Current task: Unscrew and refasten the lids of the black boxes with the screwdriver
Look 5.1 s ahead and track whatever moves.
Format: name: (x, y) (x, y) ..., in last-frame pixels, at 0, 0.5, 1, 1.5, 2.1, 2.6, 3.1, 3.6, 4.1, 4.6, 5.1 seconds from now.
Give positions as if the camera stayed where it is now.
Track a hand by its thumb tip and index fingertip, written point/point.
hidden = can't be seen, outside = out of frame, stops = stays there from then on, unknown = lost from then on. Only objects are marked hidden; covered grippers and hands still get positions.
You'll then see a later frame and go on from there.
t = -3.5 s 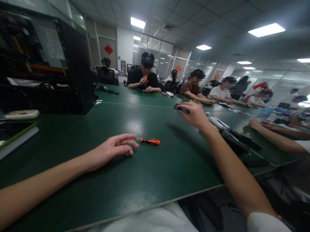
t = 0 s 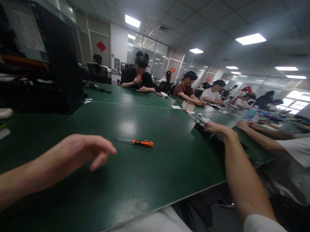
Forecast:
orange and black screwdriver: (138, 142) (138, 142) (138, 142) (136, 142) (144, 123) (131, 124) (130, 125) (128, 124) (135, 128) (129, 124) (121, 131)
black plastic box: (219, 144) (219, 144) (213, 155) (114, 161) (118, 157) stops
flat black box lid: (220, 140) (220, 140) (213, 150) (113, 156) (119, 152) stops
left hand: (91, 132)/(113, 147) (98, 131)/(104, 143) (103, 137)/(100, 147) (119, 168)/(124, 147) (123, 160)/(129, 147) (124, 159)/(129, 145) (122, 160)/(129, 145) (118, 164)/(126, 146) stops
right hand: (201, 129)/(203, 129) (209, 128)/(212, 131) (214, 154)/(216, 157) (142, 151)/(143, 142) (139, 114)/(146, 112) (127, 117)/(132, 116) (132, 125)/(129, 122) (126, 123)/(120, 118) (127, 123)/(121, 118) (133, 120)/(122, 121) (122, 128)/(117, 131)

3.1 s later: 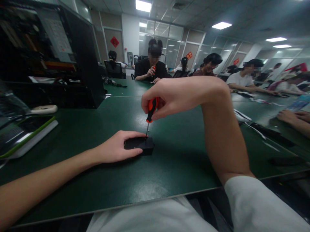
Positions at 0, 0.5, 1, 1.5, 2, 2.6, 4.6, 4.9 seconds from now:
orange and black screwdriver: (150, 116) (148, 115) (154, 119) (148, 115) (142, 121) (138, 116) (180, 132) (177, 134)
left hand: (142, 150)/(147, 136) (139, 152)/(145, 137) (140, 152)/(145, 138) (140, 152)/(145, 138) (140, 152)/(146, 139) (139, 138)/(144, 142) (147, 148)/(147, 138) (147, 149)/(147, 138)
right hand: (151, 116)/(147, 114) (145, 114)/(139, 110) (146, 114)/(140, 110) (152, 111)/(141, 112) (143, 119)/(137, 122) (126, 126)/(119, 116) (185, 134)/(177, 137) (180, 136)/(172, 138)

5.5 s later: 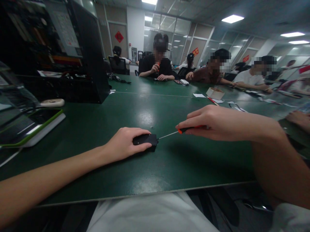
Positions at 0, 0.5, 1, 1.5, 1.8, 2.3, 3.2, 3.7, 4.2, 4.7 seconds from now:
orange and black screwdriver: (184, 130) (184, 131) (183, 130) (174, 132) (176, 130) (174, 133) (168, 131) (158, 134) (152, 132) hidden
black plastic box: (145, 143) (146, 143) (146, 143) (145, 143) (146, 143) (145, 143) (145, 143) (144, 141) (137, 143) (138, 143)
flat black box lid: (145, 139) (146, 138) (146, 138) (145, 139) (146, 139) (145, 139) (145, 138) (144, 137) (138, 137) (139, 129)
left hand: (150, 144)/(151, 135) (150, 144)/(151, 135) (150, 144)/(151, 135) (150, 145)/(150, 135) (150, 145)/(150, 135) (150, 144)/(149, 135) (150, 143)/(150, 134) (149, 142)/(149, 133) (138, 146)/(141, 133) (136, 129)/(137, 129)
right hand: (187, 133)/(178, 134) (187, 133)/(176, 133) (188, 133)/(178, 133) (175, 133)/(174, 135) (175, 134)/(173, 133) (172, 135)/(173, 138) (166, 136)/(163, 132) (159, 138)/(153, 132) (156, 137)/(150, 132) (159, 136)/(152, 131)

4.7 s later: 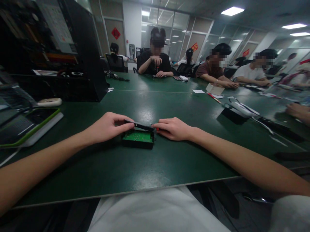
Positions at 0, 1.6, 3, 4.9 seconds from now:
black plastic box: (138, 140) (261, 133) (266, 137) (266, 137)
flat black box lid: (138, 126) (141, 128) hidden (291, 136)
left hand: (135, 126)/(136, 127) (138, 122)/(141, 123) (145, 134)/(148, 136) (147, 138)/(149, 140)
right hand: (158, 133)/(152, 128) (262, 128)/(265, 127) unknown

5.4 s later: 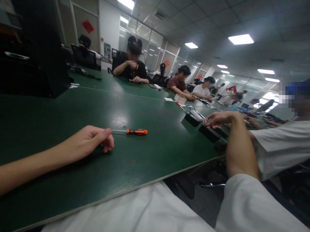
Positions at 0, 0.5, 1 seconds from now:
flat black box lid: (211, 130) (207, 129) (204, 129)
left hand: (113, 129)/(111, 149) (106, 124)/(111, 147) (82, 106)/(98, 160)

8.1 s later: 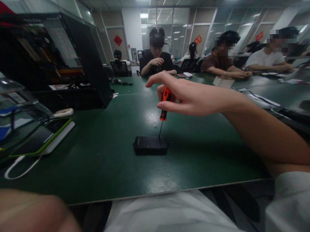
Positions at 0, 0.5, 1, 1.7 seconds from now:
black plastic box: (151, 148) (153, 148) (156, 142) (156, 141)
flat black box lid: (151, 142) (153, 142) (155, 137) (155, 136)
right hand: (160, 106)/(147, 87) (163, 112)/(159, 112) (158, 107)/(156, 109) (164, 111)/(163, 113)

